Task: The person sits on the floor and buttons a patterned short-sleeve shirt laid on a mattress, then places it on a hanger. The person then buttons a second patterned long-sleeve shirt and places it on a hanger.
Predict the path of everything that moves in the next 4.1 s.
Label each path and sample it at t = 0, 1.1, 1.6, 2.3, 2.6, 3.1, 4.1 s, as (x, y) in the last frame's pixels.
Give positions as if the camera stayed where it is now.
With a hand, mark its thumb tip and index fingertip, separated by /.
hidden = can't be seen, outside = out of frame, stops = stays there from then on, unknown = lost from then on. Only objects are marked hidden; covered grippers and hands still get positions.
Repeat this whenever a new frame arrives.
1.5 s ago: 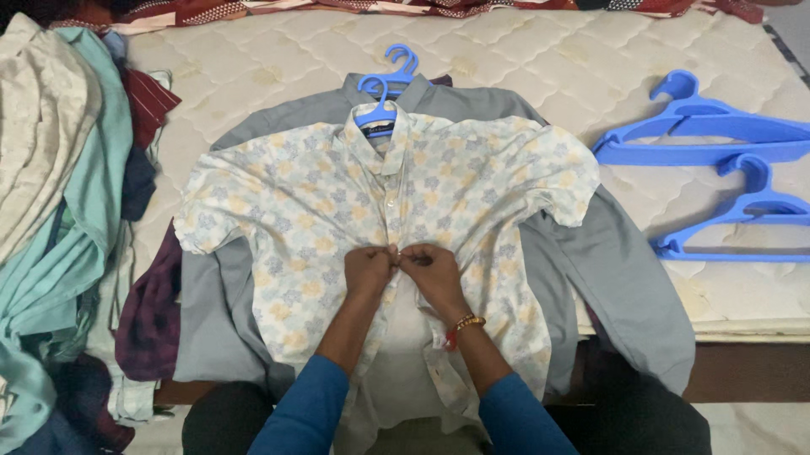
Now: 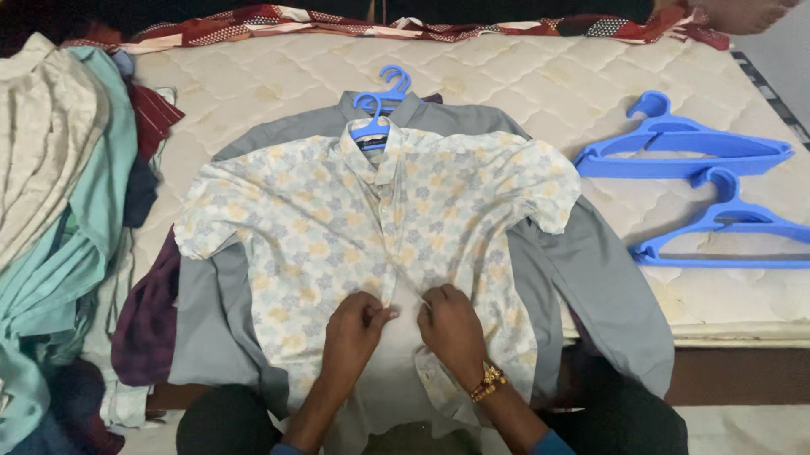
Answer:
left hand: (394, 310)/(376, 313) (393, 300)/(394, 299) (391, 302)/(394, 299) (385, 297)/(388, 305) (387, 294)/(384, 295) (277, 273)/(262, 281) (300, 269)/(297, 252)
right hand: (425, 308)/(428, 302) (403, 298)/(398, 297) (406, 301)/(401, 300) (398, 305)/(398, 303) (401, 305)/(401, 304) (490, 260)/(511, 261) (464, 234)/(461, 213)

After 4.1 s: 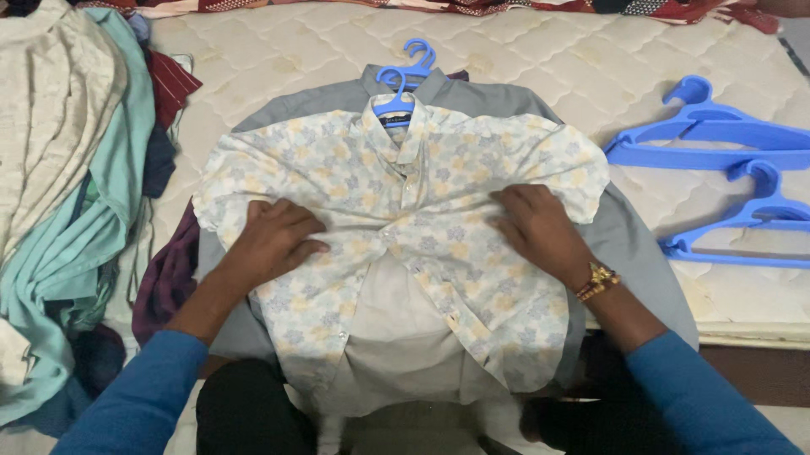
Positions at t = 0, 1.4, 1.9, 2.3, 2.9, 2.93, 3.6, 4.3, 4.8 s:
left hand: (322, 252)/(319, 235) (314, 271)/(298, 279) (369, 299)/(336, 312) (343, 283)/(336, 291) (301, 279)/(296, 277) (294, 280)/(288, 276) (299, 278)/(280, 251) (405, 299)/(404, 286) (406, 227)/(402, 214)
right hand: (497, 225)/(495, 202) (451, 280)/(469, 270) (453, 280)/(460, 263) (397, 284)/(404, 270) (416, 247)/(423, 247) (421, 245)/(428, 245) (431, 289)/(454, 290) (446, 277)/(450, 274) (428, 225)/(427, 216)

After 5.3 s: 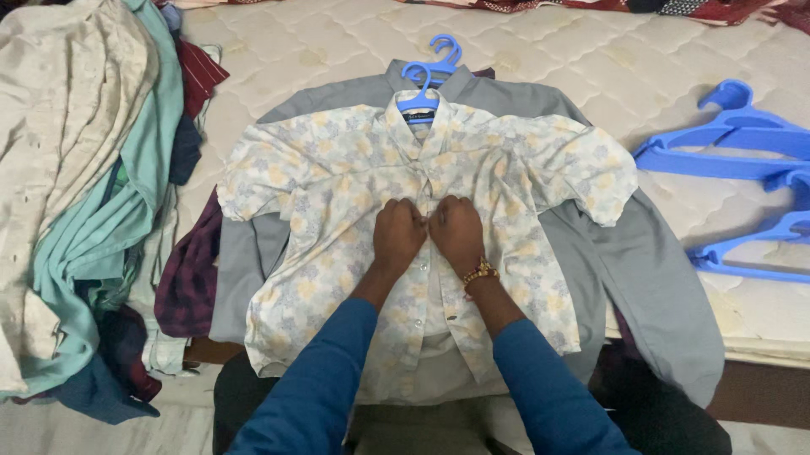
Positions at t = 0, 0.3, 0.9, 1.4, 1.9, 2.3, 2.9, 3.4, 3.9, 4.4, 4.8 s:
left hand: (420, 218)/(415, 216) (421, 220)/(417, 222) (429, 217)/(427, 218) (431, 220)/(431, 220) (429, 223)/(430, 223) (427, 224)/(429, 222) stops
right hand: (433, 215)/(443, 211) (432, 218)/(446, 210) (448, 218)/(449, 215) (443, 223)/(445, 213) (444, 226)/(442, 216) (437, 226)/(440, 219) (434, 223)/(441, 220) (433, 221)/(443, 221) (430, 225)/(438, 217) (443, 223)/(457, 220) (441, 224)/(453, 221)

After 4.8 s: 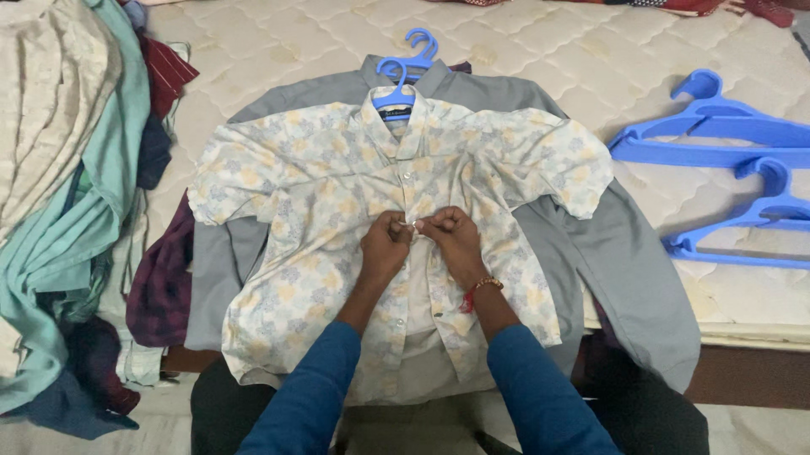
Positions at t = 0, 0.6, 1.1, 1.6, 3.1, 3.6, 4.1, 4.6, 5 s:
left hand: (408, 228)/(404, 221) (409, 227)/(405, 220) (410, 228)/(406, 221) (408, 226)/(406, 220) (421, 266)/(416, 264) (421, 266)/(420, 268) (420, 268)/(419, 267) (421, 263)/(419, 268) (416, 258)/(413, 261)
right hand: (422, 225)/(434, 221) (423, 223)/(429, 219) (422, 222)/(428, 219) (417, 233)/(423, 221) (435, 264)/(428, 266) (432, 264)/(430, 260) (438, 267)/(429, 262) (422, 271)/(425, 266) (423, 269)/(424, 263)

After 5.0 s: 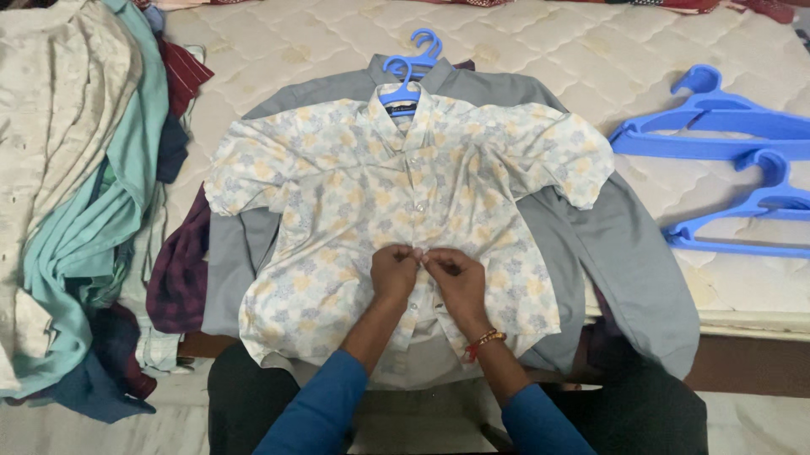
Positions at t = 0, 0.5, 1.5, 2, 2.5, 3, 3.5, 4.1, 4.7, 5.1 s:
floral short-sleeve shirt: (414, 226) (414, 227) (411, 226) (400, 205) (403, 210) (404, 209) (402, 206) (398, 210) stops
left hand: (418, 251)/(416, 254) (424, 255)/(413, 234) (293, 184)/(280, 187) (273, 136)/(234, 103) (404, 228)/(402, 224) (410, 219)/(405, 219) (409, 222)/(406, 219) (406, 230)/(405, 228) (406, 225)/(404, 230) (401, 226)/(398, 230)
right hand: (425, 260)/(425, 255) (437, 251)/(430, 247) (505, 173)/(517, 174) (488, 141)/(509, 110) (427, 231)/(429, 222) (425, 218)/(425, 217) (418, 227)/(415, 221) (422, 227)/(416, 232) (411, 236)/(411, 237) (407, 236)/(408, 234)

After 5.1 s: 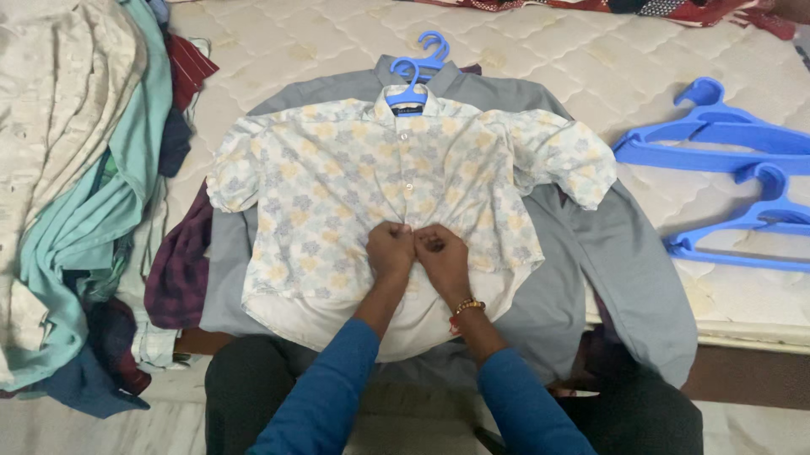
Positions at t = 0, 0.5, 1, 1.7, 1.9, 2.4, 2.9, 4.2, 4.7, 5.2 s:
floral short-sleeve shirt: (406, 214) (409, 212) (411, 213) (419, 214) (432, 242) (441, 246) (430, 242) (427, 248) (424, 225) (432, 203)
blue plastic hanger: (408, 96) (408, 96) (408, 96) (408, 96) (408, 96) (408, 96) (408, 96) (422, 90) (421, 53) (424, 50)
left hand: (408, 227)/(404, 231) (412, 233)/(397, 220) (428, 232)/(409, 220) (288, 244)/(279, 238) (273, 315)/(282, 302) (289, 259)/(274, 270) (313, 153)/(313, 122) (316, 164)/(300, 122) (317, 150)/(313, 104) (333, 109)/(325, 75)
right hand: (414, 237)/(415, 236) (421, 237)/(421, 238) (430, 233)/(429, 237) (576, 224)/(574, 231) (623, 335)/(622, 337) (600, 269)/(608, 255) (515, 148)/(518, 134) (513, 167)/(513, 124) (513, 130)/(530, 78) (510, 97)/(515, 73)

